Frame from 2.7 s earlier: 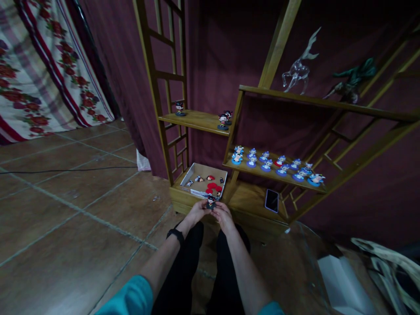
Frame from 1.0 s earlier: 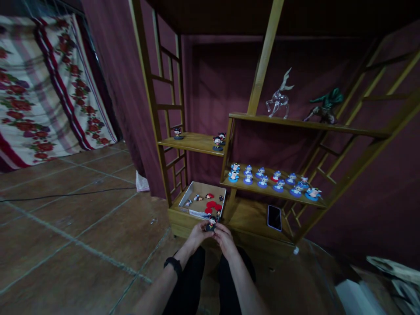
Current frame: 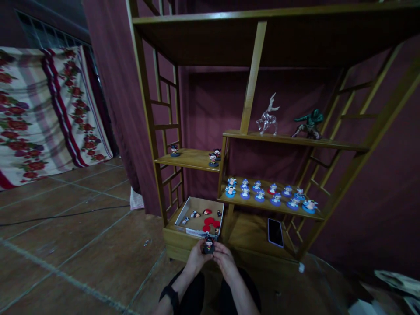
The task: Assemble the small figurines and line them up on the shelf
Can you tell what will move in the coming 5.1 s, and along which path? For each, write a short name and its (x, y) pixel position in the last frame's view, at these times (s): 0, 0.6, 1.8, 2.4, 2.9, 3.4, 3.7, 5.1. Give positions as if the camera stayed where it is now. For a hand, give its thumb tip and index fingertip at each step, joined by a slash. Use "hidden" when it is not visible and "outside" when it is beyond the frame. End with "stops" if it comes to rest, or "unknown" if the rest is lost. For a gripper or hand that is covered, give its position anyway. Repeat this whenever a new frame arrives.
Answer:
small black figurine with hat: (209, 245) (210, 244) (211, 243) (210, 244) (208, 244) (210, 244) (209, 244) (165, 153)
left hand: (213, 257)/(210, 243) (215, 256)/(213, 244) (214, 254)/(215, 243) (215, 254)/(210, 245) (212, 254)/(209, 243) (213, 255)/(210, 242) (213, 255)/(209, 242) (173, 160)/(167, 157)

